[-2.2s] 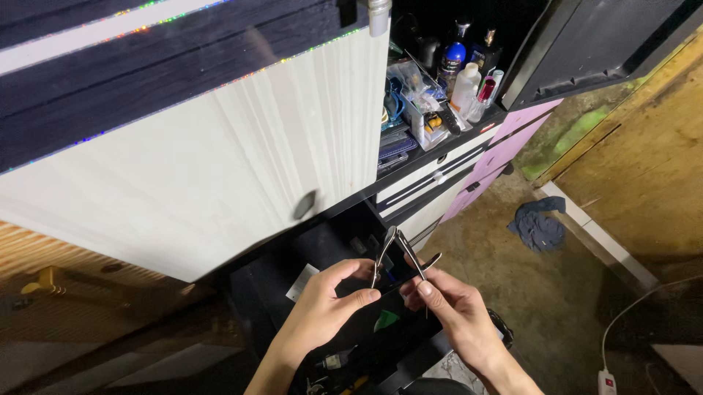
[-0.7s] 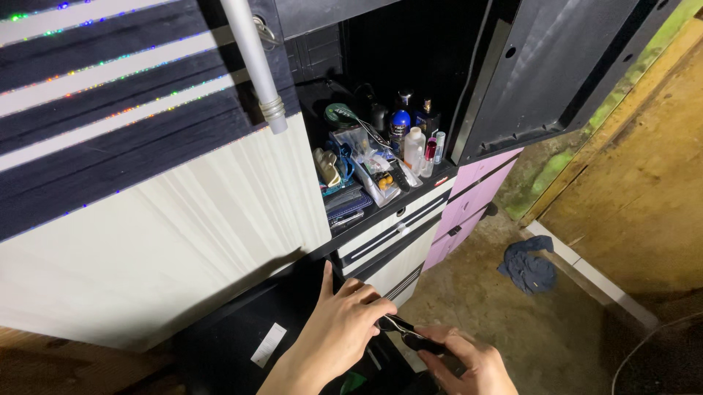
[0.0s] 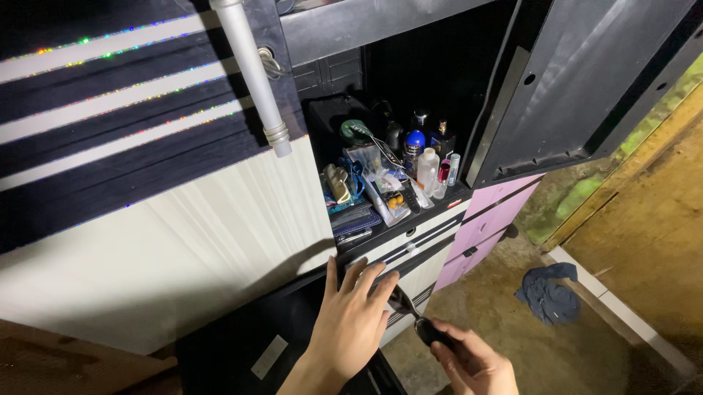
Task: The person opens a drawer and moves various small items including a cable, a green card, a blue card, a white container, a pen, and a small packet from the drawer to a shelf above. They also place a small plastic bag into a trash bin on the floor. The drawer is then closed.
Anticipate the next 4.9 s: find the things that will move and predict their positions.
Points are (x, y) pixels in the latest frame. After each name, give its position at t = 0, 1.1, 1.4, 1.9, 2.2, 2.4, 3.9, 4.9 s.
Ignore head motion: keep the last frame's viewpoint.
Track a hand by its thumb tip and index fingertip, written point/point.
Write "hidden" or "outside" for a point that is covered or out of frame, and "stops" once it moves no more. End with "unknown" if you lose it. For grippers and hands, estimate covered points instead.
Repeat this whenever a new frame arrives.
thin metal-framed sunglasses: (417, 317) (364, 156) stops
black plastic sunglasses: hidden hidden hidden hidden hidden hidden outside (362, 361)
left hand: (388, 312)/(391, 275) (370, 211)/(353, 169) (380, 215)/(364, 174) (359, 308)/(365, 272) (326, 371)/(328, 347) outside/(322, 384) outside (325, 375)/(330, 380)
right hand: (436, 347)/(433, 324) (368, 162)/(374, 151) (371, 164)/(382, 149) (381, 234)/(391, 210) (348, 325)/(348, 298) (335, 362)/(332, 336) outside/(347, 376) outside/(350, 349)

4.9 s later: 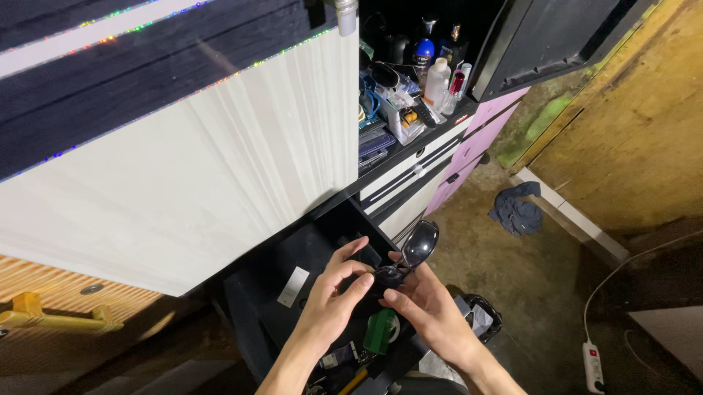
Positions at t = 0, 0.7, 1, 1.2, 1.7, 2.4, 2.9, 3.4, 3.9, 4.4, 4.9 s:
black plastic sunglasses: (405, 261) (401, 287) (399, 278) (397, 272) (393, 260) (452, 141) (405, 53) (393, 54) (402, 72) (399, 64) (399, 64)
left hand: (373, 277)/(376, 282) (381, 296)/(379, 271) (378, 287)/(380, 265) (374, 279)/(375, 258) (387, 250)/(381, 226) (430, 188)/(408, 156) (428, 138)/(414, 100) (419, 115)/(400, 79) (421, 140)/(412, 104) (393, 252)/(387, 235) (367, 318)/(362, 314)
right hand: (391, 292)/(389, 255) (406, 313)/(399, 274) (406, 306)/(419, 242) (412, 291)/(420, 244) (426, 281)/(414, 261) (477, 172)/(474, 159) (431, 64)/(428, 52) (408, 57)/(408, 54) (433, 81)/(431, 70) (422, 210)/(414, 190) (399, 283)/(391, 269)

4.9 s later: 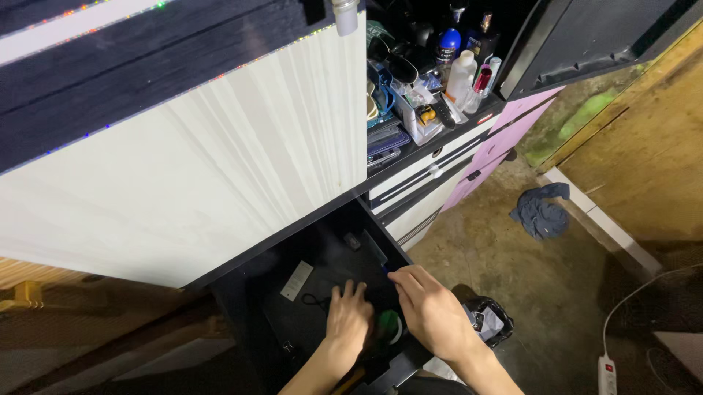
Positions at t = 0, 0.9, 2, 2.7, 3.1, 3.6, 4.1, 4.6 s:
green fine-tooth comb: (387, 326) (387, 326) (358, 321) (427, 273) (451, 246) (460, 220) (477, 84) (433, 44)
left hand: (367, 318)/(363, 312) (373, 307)/(369, 296) (350, 314)/(339, 320) (407, 270)/(393, 277) (429, 241)/(412, 250) (440, 219)/(426, 219) (446, 184)/(431, 148) (435, 104)/(426, 51)
right hand: (397, 292)/(391, 276) (400, 310)/(395, 292) (404, 308)/(399, 289) (449, 277)/(448, 261) (461, 291)/(471, 247) (475, 266)/(485, 230) (482, 126)/(499, 98) (437, 70)/(450, 46)

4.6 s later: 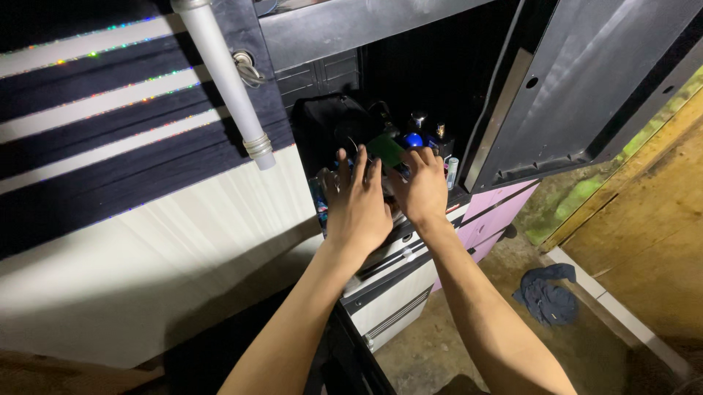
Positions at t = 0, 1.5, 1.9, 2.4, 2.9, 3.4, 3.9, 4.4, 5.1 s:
light blue card: (338, 333) (338, 333) (338, 333) (338, 333) (339, 346) (315, 364) (391, 350) (433, 324) (402, 311)
left hand: (382, 204)/(372, 160) outside/(332, 370) outside/(331, 370) (340, 358)/(318, 316) (340, 355)/(324, 312) (295, 361)/(294, 360) (356, 350)/(359, 337) (415, 316)/(403, 323) (382, 301)/(380, 294)
right hand: (390, 172)/(400, 153) (352, 359)/(348, 333) outside/(345, 383) outside outside outside/(370, 388) (418, 364)/(415, 351) (450, 359)/(468, 328) (425, 351)/(435, 323)

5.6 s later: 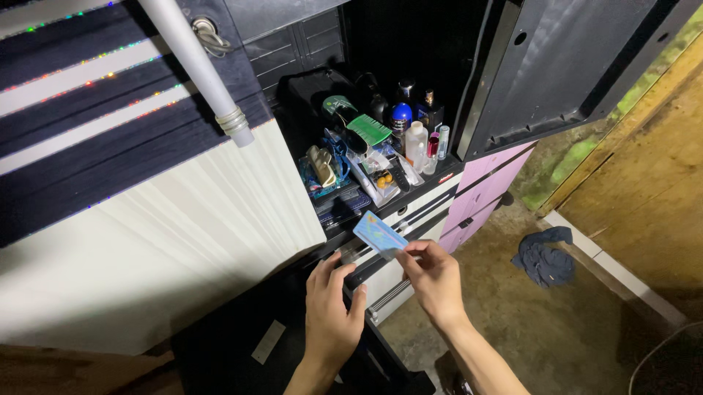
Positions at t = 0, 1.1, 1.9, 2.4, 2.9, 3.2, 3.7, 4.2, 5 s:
light blue card: (380, 235) (330, 212) (336, 220) stops
white paper tag: (268, 341) (268, 341) (268, 341) (283, 331) (312, 332) (329, 329) (366, 380) (389, 352) (546, 356)
left hand: (365, 289)/(353, 267) (351, 308)/(341, 283) (275, 349)/(269, 325) (277, 346)/(266, 320) (298, 331)/(299, 328) (296, 352)/(296, 348) (292, 385)/(301, 376) (342, 370)/(334, 371) outside/(565, 364)
right hand: (400, 253)/(401, 251) (342, 219)/(346, 213) (335, 297)/(340, 275) (312, 373)/(314, 346) (334, 373)/(339, 347) (337, 360)/(329, 341) outside/(341, 384) outside outside

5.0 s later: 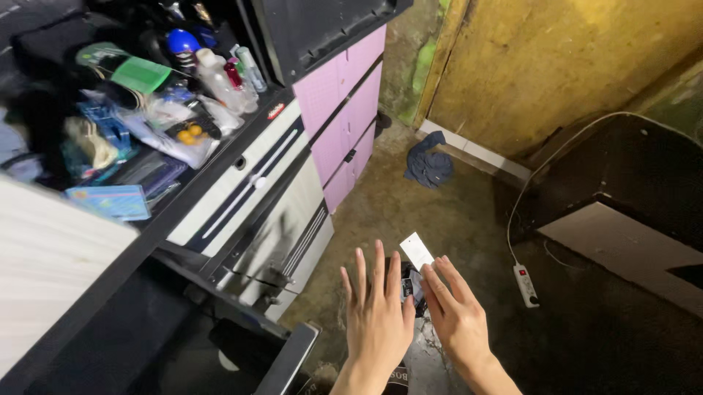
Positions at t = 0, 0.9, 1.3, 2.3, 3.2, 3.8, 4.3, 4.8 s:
white paper tag: (417, 251) (408, 298) (397, 290) (397, 290) hidden hidden hidden hidden
left hand: (411, 299)/(392, 254) (403, 274)/(399, 252) (407, 268)/(403, 246) (440, 358)/(426, 310) outside/(364, 358) outside/(113, 387) outside/(116, 383) outside
right hand: (425, 287)/(427, 266) (419, 273)/(420, 270) (410, 273)/(414, 259) (448, 364)/(458, 317) outside/(393, 344) outside/(199, 373) (182, 315)/(183, 302) (157, 335)/(149, 311)

